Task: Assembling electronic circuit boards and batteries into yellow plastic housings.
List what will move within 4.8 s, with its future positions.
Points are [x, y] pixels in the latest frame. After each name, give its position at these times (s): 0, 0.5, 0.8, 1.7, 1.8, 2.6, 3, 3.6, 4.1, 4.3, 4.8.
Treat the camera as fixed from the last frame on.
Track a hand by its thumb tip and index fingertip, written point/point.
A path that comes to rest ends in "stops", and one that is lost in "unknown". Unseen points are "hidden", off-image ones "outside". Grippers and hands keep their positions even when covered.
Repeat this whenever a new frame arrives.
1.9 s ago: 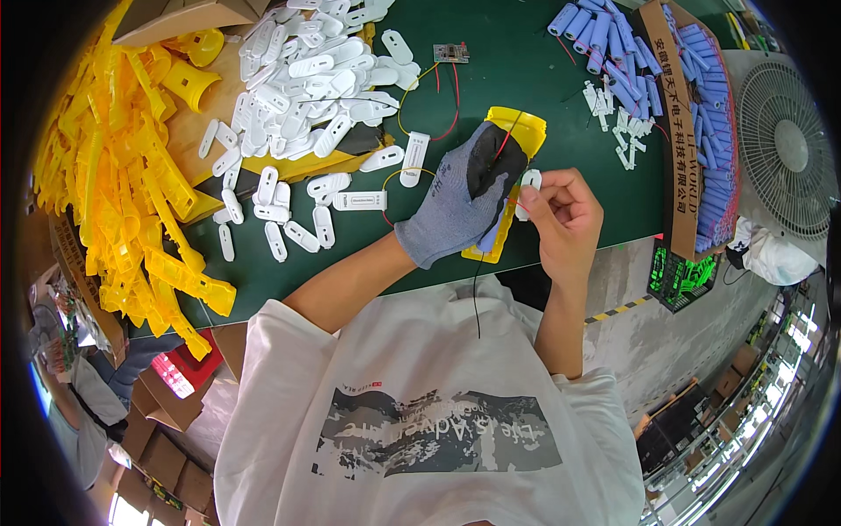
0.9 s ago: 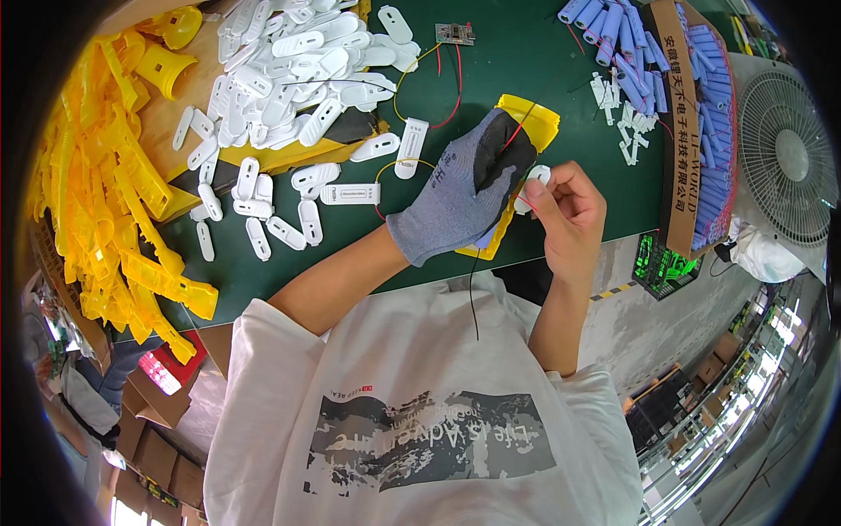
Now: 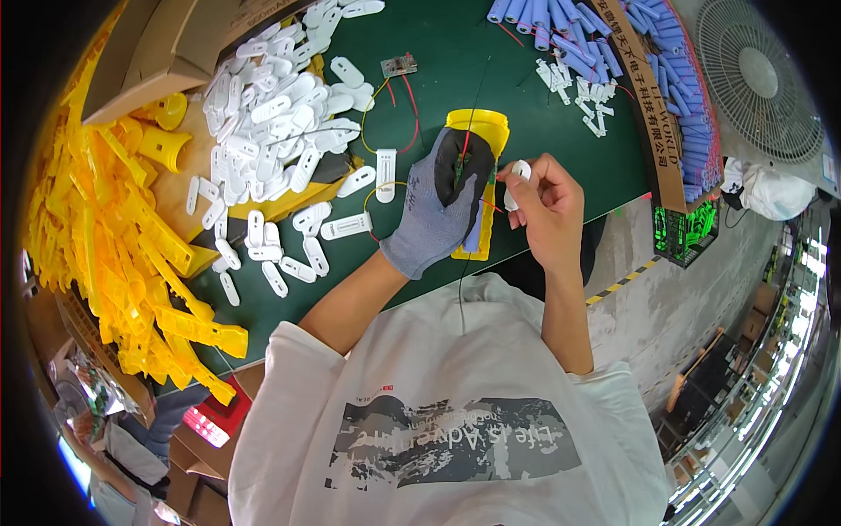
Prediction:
yellow plastic housing with battery and board: [476, 184] [479, 182] [478, 180] [461, 178] [466, 178] [469, 179] [466, 178] [463, 136] [440, 101] [396, 217] [404, 219]
white oval plastic cover: [516, 183] [518, 173] [523, 175] [484, 169] [487, 168] [494, 168] [487, 164] [474, 112] hidden hidden hidden
left hand: [482, 163]/[480, 146] [487, 170]/[482, 156] [485, 170]/[479, 149] [469, 164]/[457, 145] [469, 165]/[459, 146] [478, 172]/[473, 157] [471, 173]/[471, 155] [450, 109]/[371, 58] [421, 229]/[383, 167] [415, 232]/[382, 191] [423, 227]/[399, 195]
right hand: [511, 177]/[524, 192] [502, 180]/[525, 170] [503, 179]/[523, 164] [477, 196]/[483, 150] [481, 194]/[487, 150] [489, 188]/[493, 150] [489, 186]/[488, 148] [477, 205]/[506, 125] [478, 162]/[482, 95] [487, 242]/[469, 167] [557, 111]/[565, 106]

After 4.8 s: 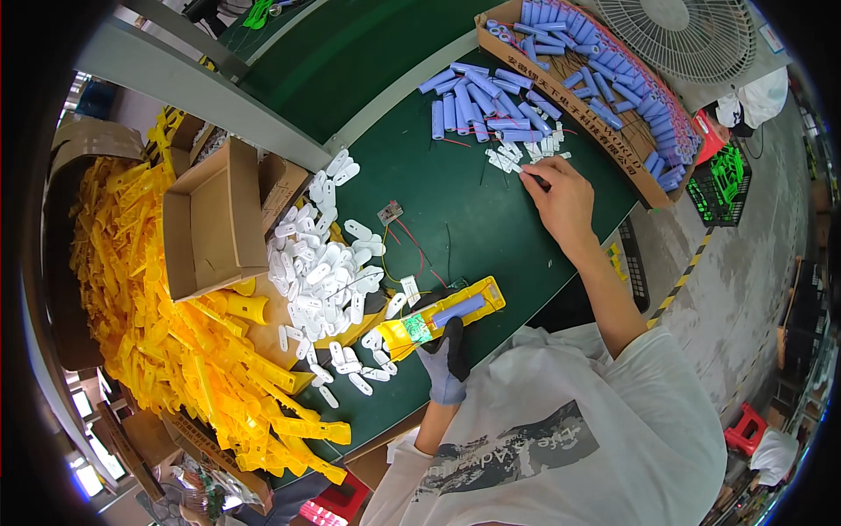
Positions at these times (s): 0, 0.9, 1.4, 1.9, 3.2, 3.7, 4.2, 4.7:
yellow plastic housing with battery and board: [440, 317] [450, 311] [444, 304] [451, 297] [439, 305] [452, 149] [353, 28] [355, 23]
small white plastic clip: [516, 168] [519, 275] [517, 313] [516, 305] [487, 353] hidden hidden hidden
left hand: [456, 318]/[431, 299] [472, 309]/[440, 290] [459, 306]/[437, 283] [458, 296]/[449, 282] [444, 306]/[441, 280] [458, 286]/[456, 246] [465, 367]/[439, 349] [460, 341]/[445, 332]
right hand: [524, 178]/[529, 168] [528, 277]/[526, 261] [532, 302]/[521, 292] [518, 298]/[512, 283] [504, 345]/[492, 349] [499, 193]/[488, 192] [369, 45]/[364, 41] [440, 284]/[420, 291]

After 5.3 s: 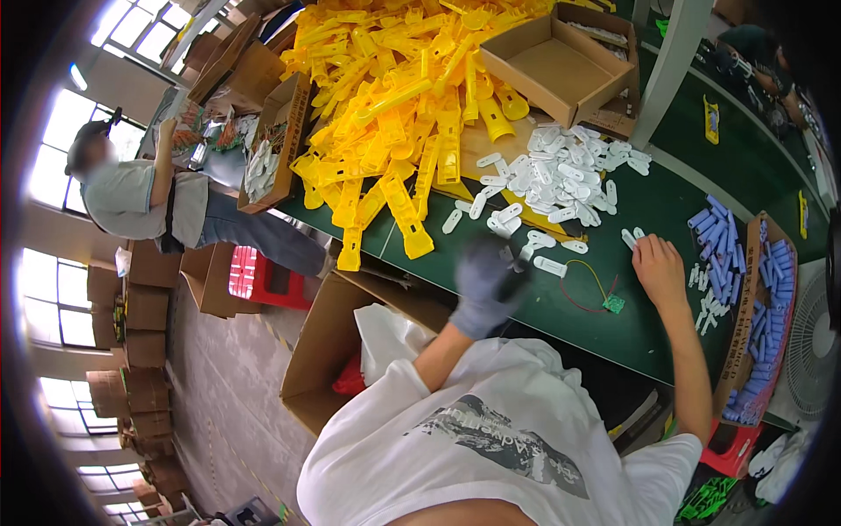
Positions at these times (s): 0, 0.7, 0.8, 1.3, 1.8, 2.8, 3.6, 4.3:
yellow plastic housing: hidden [577, 249] [612, 267] [632, 300] [657, 282] [716, 209] [696, 224] [638, 329]
green circuit board with wires and white module: [649, 257] [666, 332] hidden hidden hidden [655, 347] [695, 367] hidden
white oval plastic cover: [628, 238] [646, 240] stops
left hand: [519, 276]/[505, 254] [505, 267]/[538, 234] [544, 277]/[590, 257] [584, 278]/[633, 272] [630, 255]/[682, 204] [723, 225]/[728, 197] [709, 229]/[706, 239] [626, 332]/[665, 308]
right hand: [637, 247]/[643, 247] [651, 311]/[652, 314] [653, 304]/[658, 306] [659, 319]/[662, 295] [660, 331]/[648, 302] [637, 343]/[669, 344] [665, 365]/[699, 341] [650, 340]/[678, 291]

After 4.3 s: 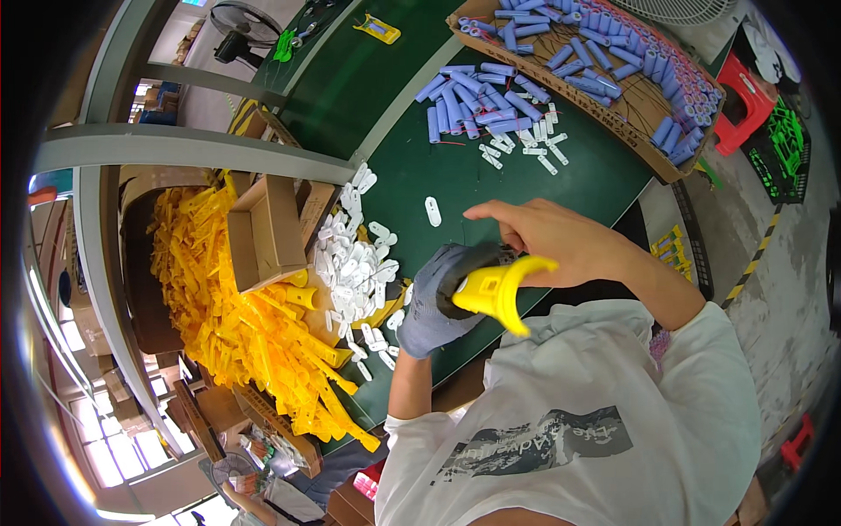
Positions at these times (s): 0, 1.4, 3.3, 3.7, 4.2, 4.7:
yellow plastic housing: [493, 289] [456, 212] [514, 241] [472, 230] [464, 231] [488, 242]
green circuit board with wires and white module: hidden [513, 226] [505, 230] [464, 217] [453, 218] [483, 236]
blue cylindrical battery: hidden hidden hidden [510, 131] [537, 203] [530, 197]
left hand: [494, 298]/[484, 247] [476, 232]/[469, 203] [497, 247]/[495, 234] [459, 222]/[463, 203] [452, 214]/[458, 207] [488, 242]/[472, 214]
right hand: [514, 275]/[475, 218] [528, 230]/[520, 220] [513, 220]/[522, 234] [518, 130]/[517, 117] [541, 195]/[543, 178] [468, 179]/[465, 160]

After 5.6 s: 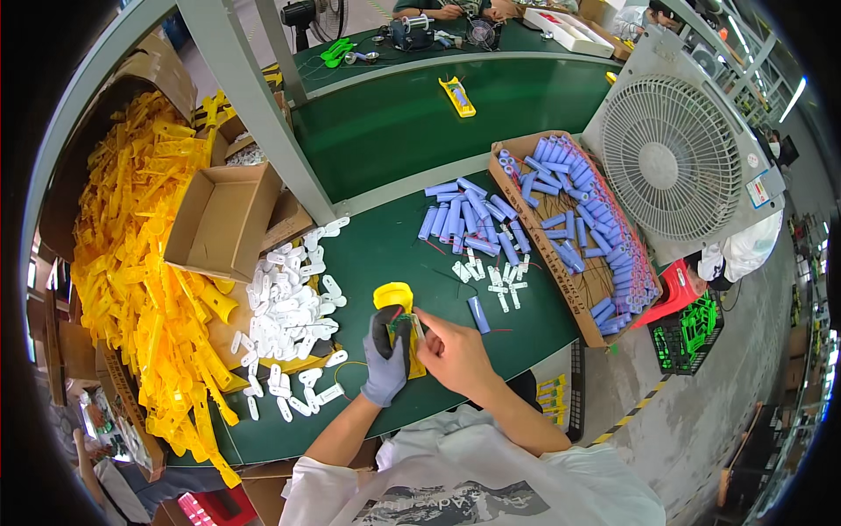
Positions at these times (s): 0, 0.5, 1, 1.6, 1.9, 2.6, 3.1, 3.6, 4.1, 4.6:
green circuit board with wires and white module: [397, 323] [408, 315] [411, 315] [409, 318] [409, 321] [393, 325] [396, 316] [398, 307] [402, 310] [410, 311]
white oval plastic cover: [418, 325] [431, 316] [438, 321] [425, 317] [421, 316] [407, 319] [410, 319] [416, 307] [419, 307] [427, 310]
left hand: [399, 324]/[394, 310] [412, 318]/[404, 301] [414, 317]/[411, 303] [413, 322]/[407, 305] [417, 330]/[409, 308] [400, 330]/[391, 310] [403, 328]/[392, 309] [399, 312]/[395, 295] [406, 311]/[402, 300] [416, 320]/[409, 304]
right hand: [423, 338]/[417, 314] [421, 325]/[423, 314] [431, 325]/[432, 318] [424, 334]/[418, 299] [425, 328]/[415, 301] [420, 332]/[414, 320] [419, 333]/[413, 315] [420, 323]/[414, 295] [422, 326]/[416, 295] [431, 331]/[423, 300]

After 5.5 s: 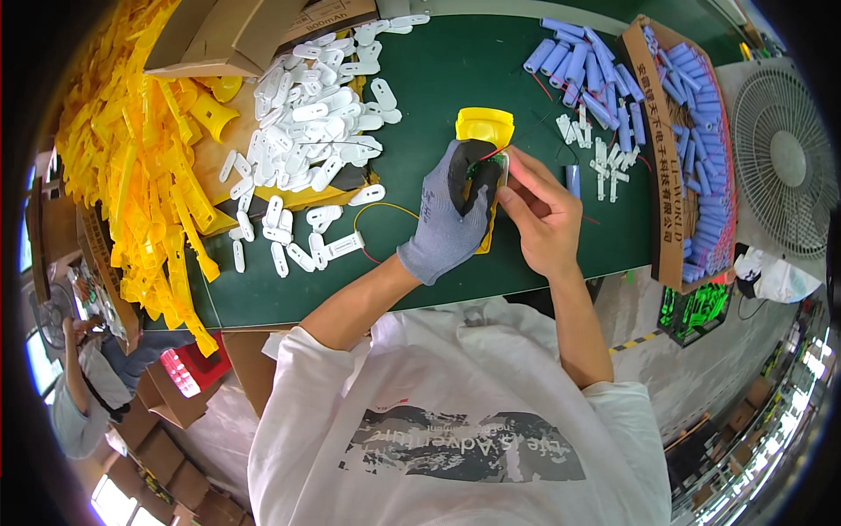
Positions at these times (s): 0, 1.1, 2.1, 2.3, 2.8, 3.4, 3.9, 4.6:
yellow plastic housing: [482, 179] [478, 170] [516, 241] [519, 243] [518, 239] [514, 234] [521, 235] [524, 230]
green circuit board with wires and white module: [484, 167] [462, 150] hidden hidden hidden [481, 231] [486, 229] [481, 224]
blue cylindrical battery: [573, 183] [573, 183] [573, 183] [573, 183] [573, 183] [562, 177] [522, 288] hidden
white oval plastic cover: [503, 171] [482, 147] hidden hidden hidden hidden hidden hidden
left hand: [489, 172]/[491, 154] [462, 169]/[456, 132] [494, 259]/[508, 237] [489, 260]/[508, 234] [487, 250]/[504, 231] [493, 234]/[496, 229] [500, 237]/[500, 226] [494, 232]/[498, 223]
right hand: [500, 193]/[504, 152] [503, 235]/[545, 161] [536, 266]/[548, 213] [537, 267]/[541, 218] [541, 265]/[543, 218] [559, 179]/[574, 167] [547, 243]/[549, 228] [492, 257]/[498, 236]

